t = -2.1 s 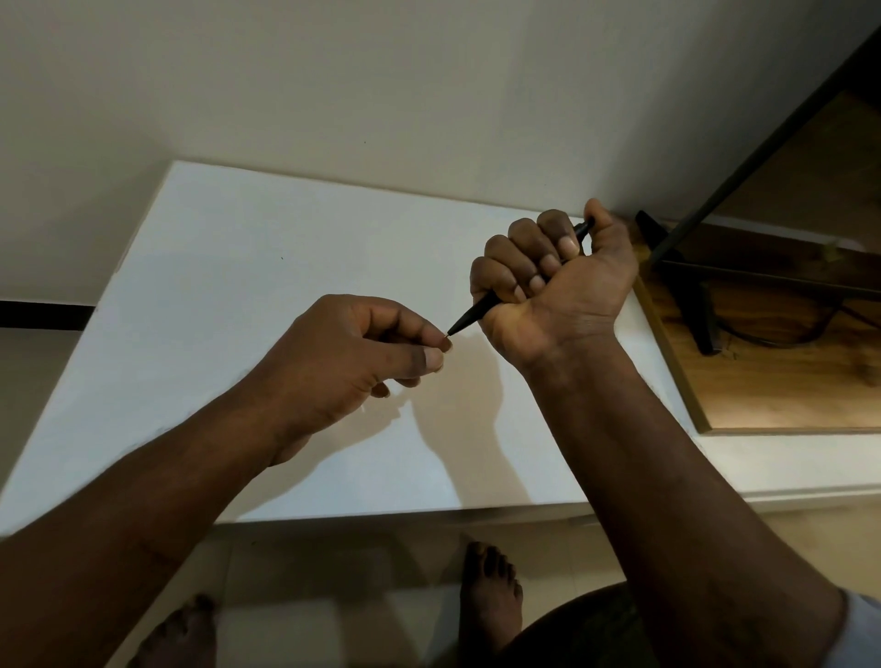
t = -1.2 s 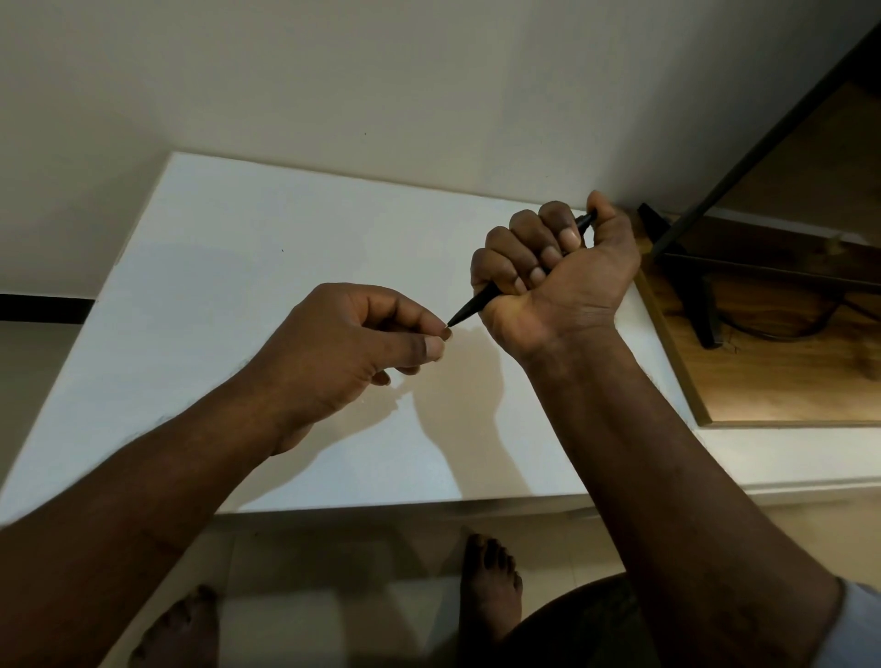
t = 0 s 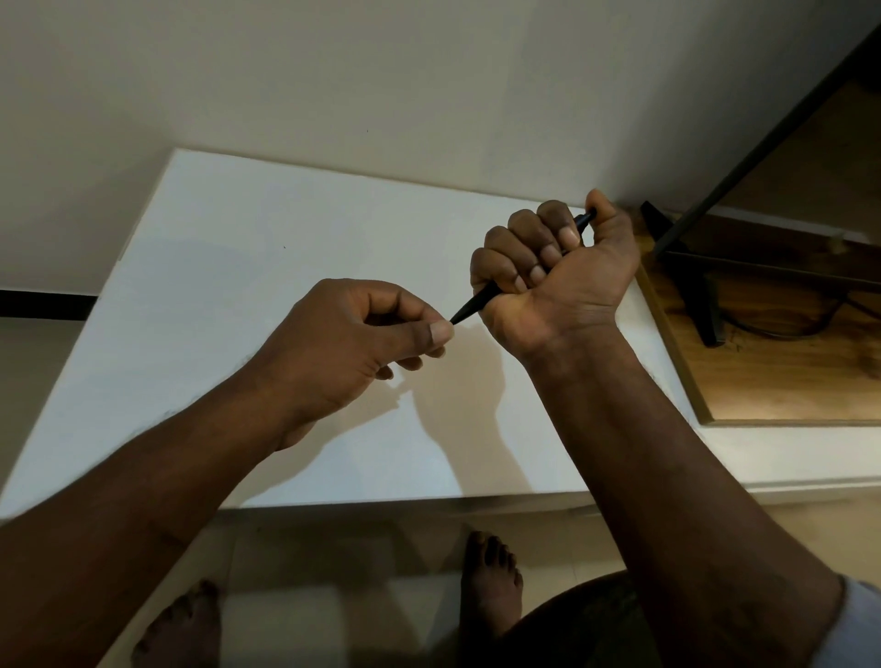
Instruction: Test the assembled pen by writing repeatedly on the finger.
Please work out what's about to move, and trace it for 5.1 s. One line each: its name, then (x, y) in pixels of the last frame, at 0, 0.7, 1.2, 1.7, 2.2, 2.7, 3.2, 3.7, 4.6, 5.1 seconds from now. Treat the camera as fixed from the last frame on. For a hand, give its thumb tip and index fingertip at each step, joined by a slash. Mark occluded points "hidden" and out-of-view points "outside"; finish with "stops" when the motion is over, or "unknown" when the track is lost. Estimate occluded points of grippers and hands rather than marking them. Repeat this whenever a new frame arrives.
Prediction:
black pen: (523, 267) (524, 268) (523, 269) (521, 270) (520, 270) (519, 270) (490, 261) (481, 254) (468, 253) (501, 273)
left hand: (442, 324)/(445, 325) (435, 324)/(437, 334) (429, 324)/(433, 334) (428, 323)/(437, 333) (426, 323)/(437, 334) (422, 327)/(440, 332) (426, 312)/(446, 328) (436, 324)/(447, 337) (419, 308)/(415, 327) (440, 299)/(438, 335)
right hand: (576, 200)/(563, 250) (579, 201)/(565, 250) (574, 202)/(563, 251) (574, 201)/(562, 251) (570, 200)/(561, 251) (567, 197)/(560, 249) (543, 181)/(499, 212) (526, 176)/(485, 197) (523, 174)/(486, 203) (548, 189)/(521, 228)

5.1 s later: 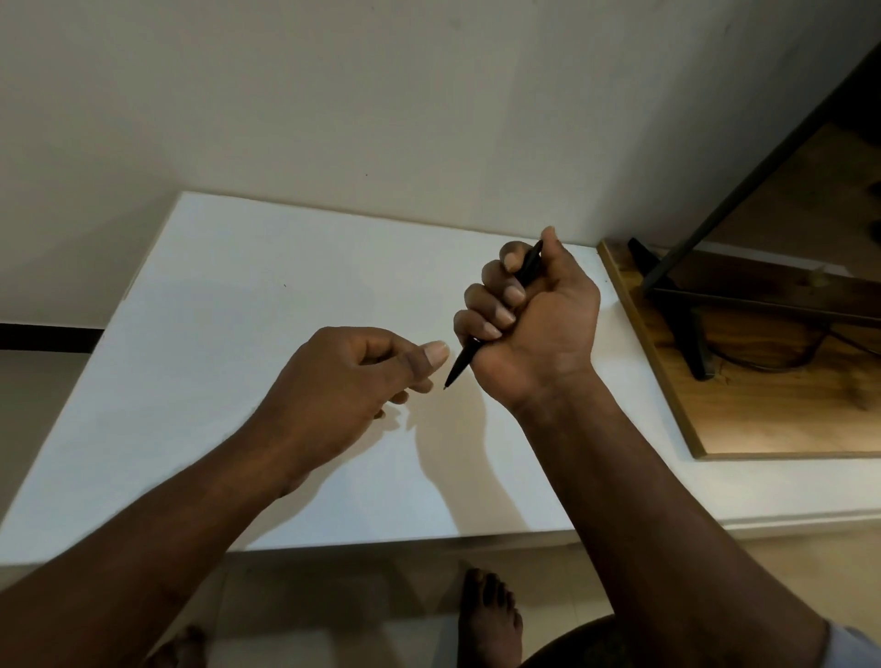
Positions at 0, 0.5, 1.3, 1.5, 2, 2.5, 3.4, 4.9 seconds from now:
black pen: (494, 314) (486, 323) (493, 316) (497, 316) (507, 310) (509, 308) (503, 309) (528, 297)
left hand: (435, 342)/(434, 374) (435, 344)/(433, 376) (421, 337)/(434, 374) (420, 337)/(436, 374) (413, 345)/(439, 373) (412, 347)/(441, 376) (417, 346)/(445, 374) (458, 363)/(460, 371)
right hand: (537, 236)/(512, 273) (518, 246)/(511, 289) (533, 249)/(532, 288) (539, 247)/(538, 286) (554, 248)/(550, 286) (554, 248)/(552, 285) (545, 245)/(549, 283) (551, 250)/(569, 278)

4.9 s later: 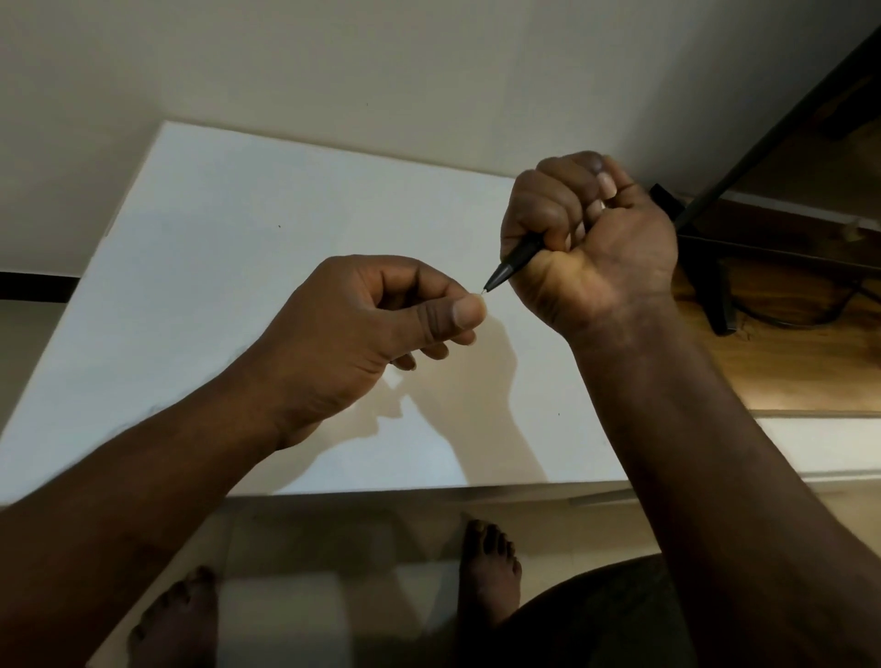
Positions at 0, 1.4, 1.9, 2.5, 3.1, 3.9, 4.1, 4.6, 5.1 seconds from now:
right hand: (574, 180)/(596, 207) (590, 169)/(605, 201) (599, 161)/(612, 194) (601, 163)/(611, 198) (604, 164)/(616, 196) (604, 168)/(615, 198) (609, 163)/(617, 199) stops

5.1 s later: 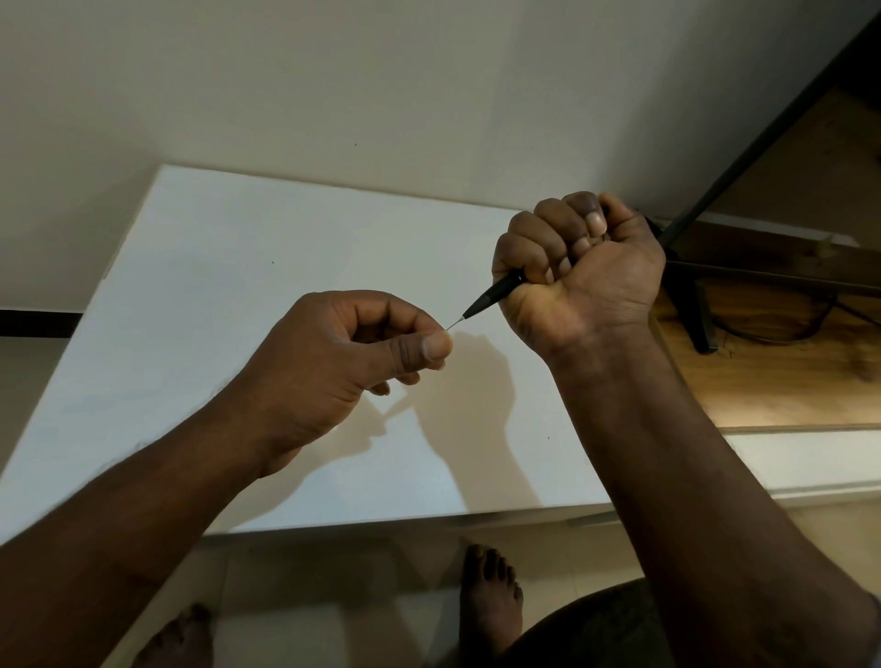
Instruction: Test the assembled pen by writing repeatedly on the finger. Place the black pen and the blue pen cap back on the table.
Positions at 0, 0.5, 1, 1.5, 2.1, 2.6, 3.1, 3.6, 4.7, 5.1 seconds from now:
black pen: (537, 264) (533, 264) (532, 263) (533, 265) (532, 266) (520, 272) (513, 275) (503, 284) (442, 268) (407, 332)
left hand: (453, 338)/(442, 340) (437, 347)/(441, 339) (429, 321)/(438, 334) (446, 330)/(442, 340) (435, 333)/(440, 340) (437, 331)/(441, 340) (440, 329)/(437, 341) (439, 328)/(406, 353) (362, 304)/(365, 321) (332, 297)/(324, 301)
right hand: (585, 205)/(589, 237) (628, 198)/(580, 235) (582, 199)/(581, 237) (574, 205)/(590, 235) (571, 210)/(585, 239) (563, 214)/(574, 244) (556, 216)/(564, 249) (577, 204)/(547, 255) (459, 235)/(463, 251) (420, 346)/(424, 339)

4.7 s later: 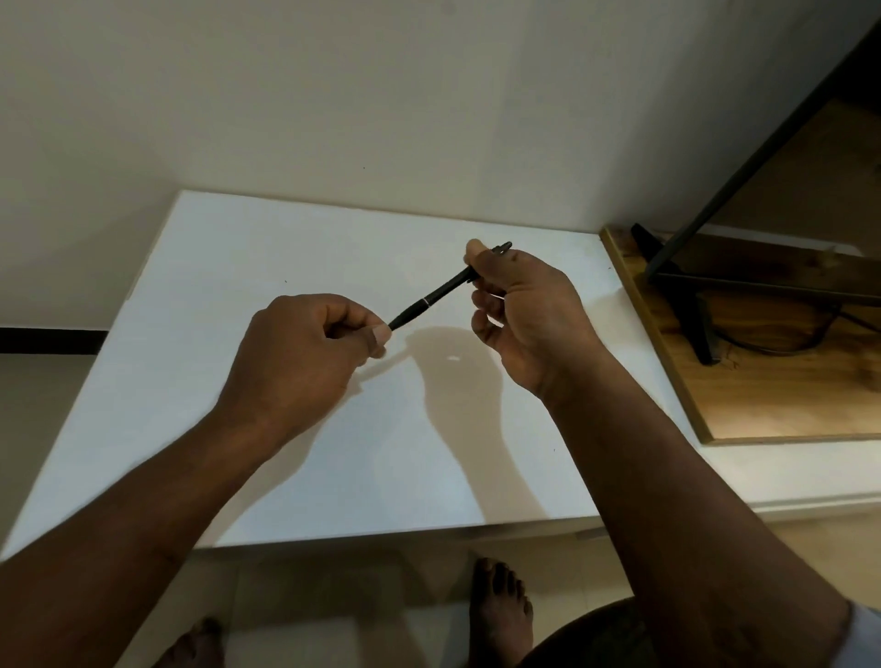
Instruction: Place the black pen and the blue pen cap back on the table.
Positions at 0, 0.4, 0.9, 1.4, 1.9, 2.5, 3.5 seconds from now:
black pen: (449, 287) (416, 347) (437, 342) (428, 365) (416, 368) (447, 354) (417, 366)
translucent blue pen cap: hidden (334, 370) (345, 371) (351, 371) (361, 370) (358, 371) (374, 375)
left hand: (373, 321)/(375, 338) (344, 315)/(336, 319) (360, 358)/(333, 338) (361, 377)/(353, 325) (372, 372)/(364, 318) (366, 373)/(362, 322) (385, 374)/(376, 319)
right hand: (465, 254)/(468, 269) (428, 361)/(432, 354) (450, 360)/(458, 363) (422, 372)/(455, 379) (404, 372)/(424, 354) (476, 366)/(443, 348) (401, 361)/(424, 340)

